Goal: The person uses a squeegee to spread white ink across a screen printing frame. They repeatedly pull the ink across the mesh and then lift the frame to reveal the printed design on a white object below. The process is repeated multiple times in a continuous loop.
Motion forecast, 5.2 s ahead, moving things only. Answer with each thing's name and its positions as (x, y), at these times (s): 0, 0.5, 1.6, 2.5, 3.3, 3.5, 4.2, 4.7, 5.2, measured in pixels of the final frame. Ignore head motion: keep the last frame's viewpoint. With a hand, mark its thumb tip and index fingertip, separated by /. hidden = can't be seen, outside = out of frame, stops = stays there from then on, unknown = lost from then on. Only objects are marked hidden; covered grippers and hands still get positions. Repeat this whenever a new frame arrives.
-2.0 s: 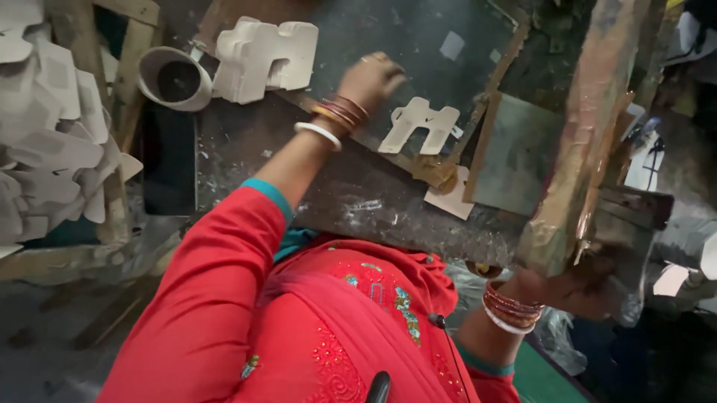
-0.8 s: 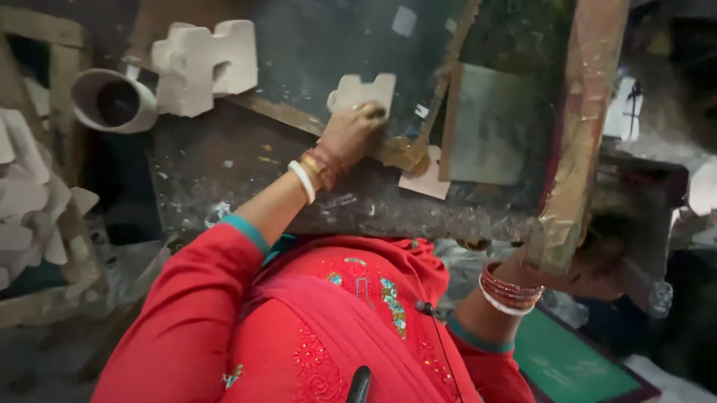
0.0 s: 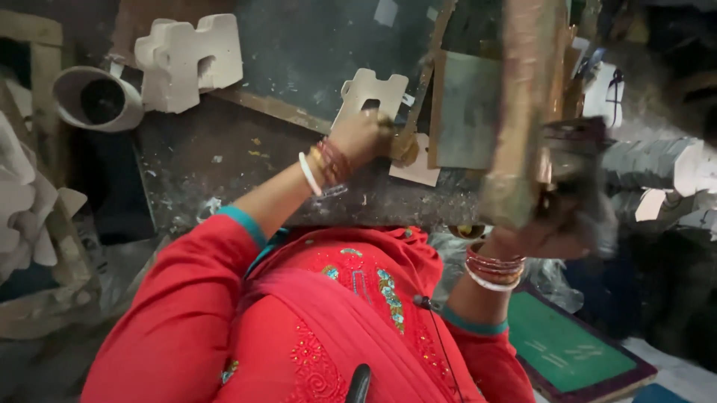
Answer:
wooden screen printing frame: (538, 95) (447, 90) (444, 94) (594, 57) (582, 117) (565, 123) (585, 128) (507, 99) (438, 93)
metal-handled squeegee: (577, 174) (368, 90) (389, 168) (639, 195) (636, 239) (624, 240) (645, 218) (541, 196) (408, 60)
white H-shaped card: hidden hidden hidden (194, 49) (226, 69) (278, 78) (366, 94) (371, 96) hidden
left hand: (386, 144)/(394, 138) (322, 190)/(293, 177) (334, 205)/(326, 184) (249, 62)/(233, 44) (275, 101)/(275, 97) (295, 125)/(304, 113) (379, 125)/(390, 121) (379, 173)/(381, 168) (329, 189)/(306, 169)
right hand: (565, 193)/(588, 181) (382, 106)/(372, 85) (387, 187)/(394, 167) (606, 222)/(632, 217) (568, 200)/(616, 223) (571, 209)/(618, 233) (585, 226)/(630, 256) (530, 191)/(552, 181) (418, 69)/(415, 54)

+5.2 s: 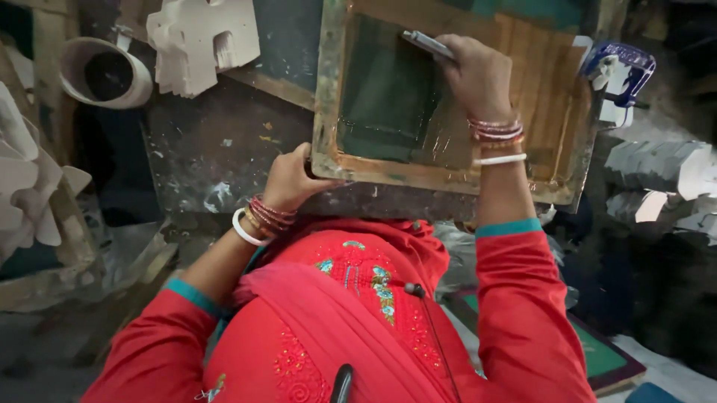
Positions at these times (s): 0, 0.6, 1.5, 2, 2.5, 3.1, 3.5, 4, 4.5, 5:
wooden screen printing frame: (462, 84) (453, 82) (457, 82) (468, 94) (459, 94) (558, 78) (608, 58) (593, 91) (593, 123) (565, 99)
metal-handled squeegee: (432, 47) (379, 126) (382, 101) (388, 95) (379, 153) (617, 178) (650, 197) (643, 213) (653, 226) (606, 183)
white H-shaped card: hidden hidden hidden hidden hidden hidden (208, 7) (329, 95) (391, 81) (390, 81)
left hand: (341, 180)/(317, 158) (340, 178)/(313, 158) (334, 178)/(303, 158) (334, 188)/(300, 166) (330, 184)/(300, 166) (361, 55)/(349, 39) (274, 16)/outside (342, 120)/(348, 113) (398, 117)/(406, 114) (402, 147)/(410, 142)
right hand: (442, 57)/(440, 41) (401, 134)/(390, 117) (399, 111)/(386, 96) (390, 118)/(376, 91) (383, 176)/(374, 152) (580, 204)/(594, 201) (592, 227)/(628, 227) (553, 206)/(595, 246) (593, 222)/(625, 247) (586, 200)/(606, 184)

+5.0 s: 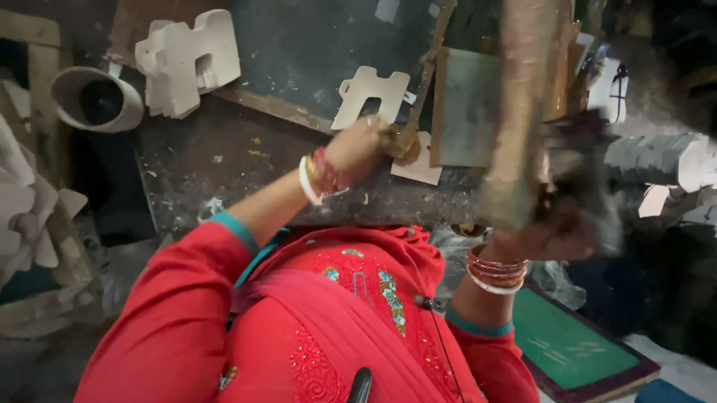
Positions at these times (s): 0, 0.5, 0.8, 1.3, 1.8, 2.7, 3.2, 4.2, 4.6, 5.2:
wooden screen printing frame: (538, 95) (443, 82) (451, 85) (442, 88) (508, 81) (562, 59) (551, 101) (538, 93) (455, 83) (557, 110)
metal-handled squeegee: (583, 174) (367, 79) (367, 69) (358, 153) (554, 172) (611, 183) (611, 204) (584, 166) (407, 172) (623, 198)
white H-shaped card: hidden hidden hidden hidden hidden (222, 56) (349, 80) (368, 90) (371, 85) (376, 78)
left hand: (388, 152)/(396, 146) (319, 183)/(290, 167) (319, 193)/(288, 172) (319, 193)/(290, 172) (344, 90)/(346, 83) (255, 74)/(252, 64) (365, 119)/(367, 108) (378, 140)/(389, 134) (331, 159)/(336, 171) (386, 117)/(394, 115)
right hand: (565, 191)/(584, 174) (378, 91)/(371, 72) (366, 93)/(355, 71) (362, 177)/(347, 153) (517, 183)/(545, 181) (560, 194)/(588, 204) (590, 230)/(616, 232) (570, 187)/(581, 176) (401, 183)/(410, 169) (585, 189)/(581, 199)

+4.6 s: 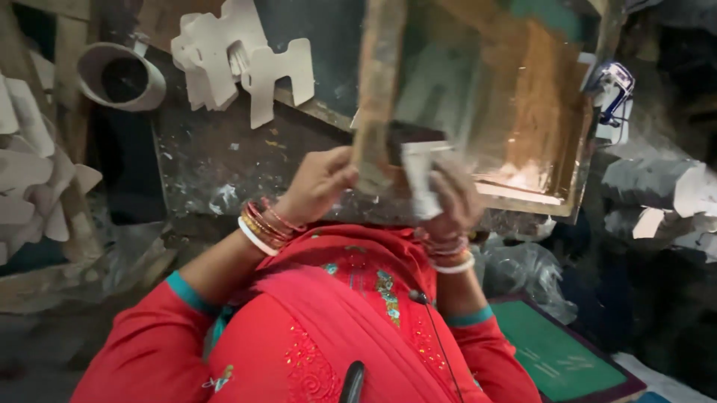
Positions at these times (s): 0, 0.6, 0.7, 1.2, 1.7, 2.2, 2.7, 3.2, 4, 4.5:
wooden screen printing frame: (482, 90) (578, 125) (579, 125) (573, 126) (580, 125) (565, 119) (468, 88) (470, 86) (457, 89) (452, 94)
metal-handled squeegee: (426, 174) (638, 216) (636, 210) (627, 212) (637, 206) (610, 194) (388, 115) (391, 86) (394, 56) (385, 157)
white H-shaped card: (394, 88) (399, 81) (402, 80) (401, 74) (396, 89) (394, 92) hidden hidden hidden hidden
left hand: (352, 155)/(355, 167) (406, 120)/(413, 119) (409, 120)/(414, 118) (409, 123)/(418, 112) (407, 132)/(408, 127) (404, 138)/(401, 132) (337, 176)/(316, 161) (330, 180)/(304, 160) (338, 176)/(309, 162) (337, 184)/(323, 165)
right hand: (419, 183)/(429, 170) (601, 204)/(595, 214) (611, 215)/(623, 204) (618, 232)/(628, 208) (624, 220)/(633, 199) (601, 218)/(601, 209) (404, 132)/(401, 113) (390, 110)/(379, 88) (396, 71)/(395, 53) (392, 181)/(383, 160)

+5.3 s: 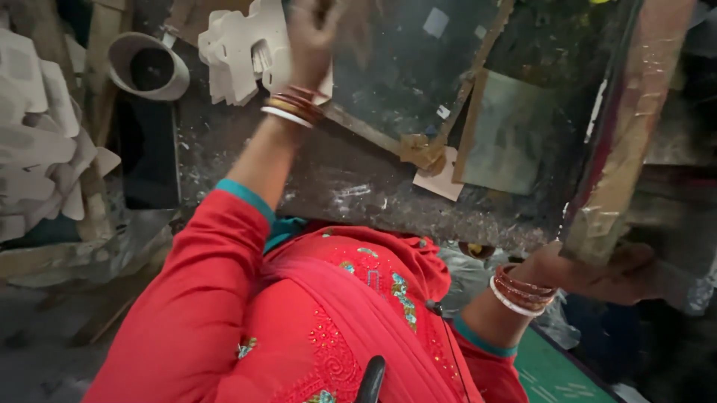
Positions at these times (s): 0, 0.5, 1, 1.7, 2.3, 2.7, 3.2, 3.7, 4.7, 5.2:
wooden screen printing frame: (633, 118) (609, 145) (607, 152) (497, 102) (481, 101) (476, 104) (474, 99) (488, 107) (611, 89) (608, 88)
metal-handled squeegee: (678, 229) (655, 238) (667, 242) (426, 147) (411, 98) (389, 157) (412, 72) (440, 174) (646, 207) (647, 204)
stack of white H-shaped cards: (241, 52) (241, 52) (241, 52) (241, 52) (241, 52) (241, 52) (241, 52) (241, 52) (241, 52) (250, 36)
white H-shaped card: (298, 65) (385, 89) (413, 100) hidden hidden hidden hidden (376, 118) (406, 104) hidden
left hand: (349, 19)/(342, 12) (394, 123)/(406, 116) (418, 133)/(433, 130) (354, 154)/(365, 158) (345, 187)/(321, 164) (346, 183)/(319, 161) (354, 177)/(328, 163) (371, 194)/(368, 169) (397, 82)/(395, 75) (294, 36)/(278, 8)
right hand: (621, 242)/(655, 245) (586, 244)/(631, 265) (617, 234)/(668, 241) (449, 166)/(451, 148) (408, 118)/(403, 95) (393, 176)/(381, 151) (420, 91)/(415, 74) (435, 186)/(446, 172) (591, 211)/(628, 226) (610, 231)/(628, 223)

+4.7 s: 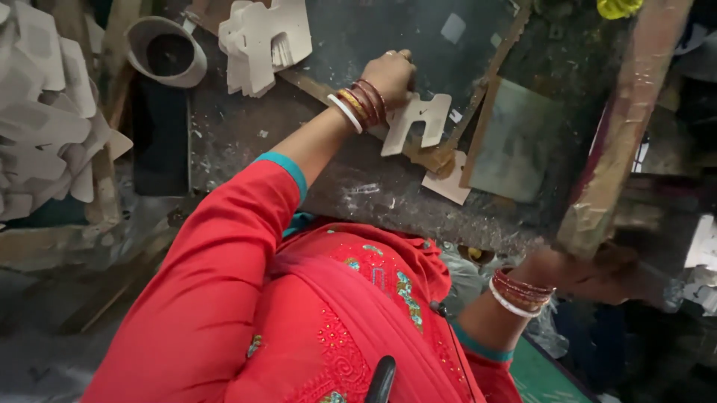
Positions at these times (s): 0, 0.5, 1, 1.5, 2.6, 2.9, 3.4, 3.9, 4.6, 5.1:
wooden screen printing frame: (627, 118) (619, 114) (627, 135) (598, 159) (552, 122) (494, 116) (496, 127) (482, 124) (486, 116) (543, 121)
metal-handled squeegee: (655, 235) (650, 230) (658, 247) (640, 246) (550, 198) (430, 112) (422, 127) (400, 171) (410, 170) (577, 192)
stack of white H-shaped cards: (263, 43) (270, 38) (313, 57) (310, 66) stops
white H-shaped card: hidden hidden hidden (425, 86) (431, 102) hidden hidden hidden hidden (426, 107)
left hand: (410, 93)/(408, 85) (311, 39)/(297, 11) (348, 82)/(343, 73) (425, 124)/(438, 120) (410, 196)/(414, 193) (360, 187)/(333, 169) (350, 202)/(326, 176) (349, 196)/(327, 171) (364, 190)/(356, 171) (413, 107)/(410, 94)
right hand: (600, 236)/(636, 253) (613, 254)/(631, 248) (608, 257)/(639, 267) (587, 252)/(611, 259) (542, 207)/(556, 198) (438, 128)/(438, 110) (421, 147)/(415, 123) (408, 191)/(398, 167) (414, 189)/(406, 166) (565, 217)/(564, 213)

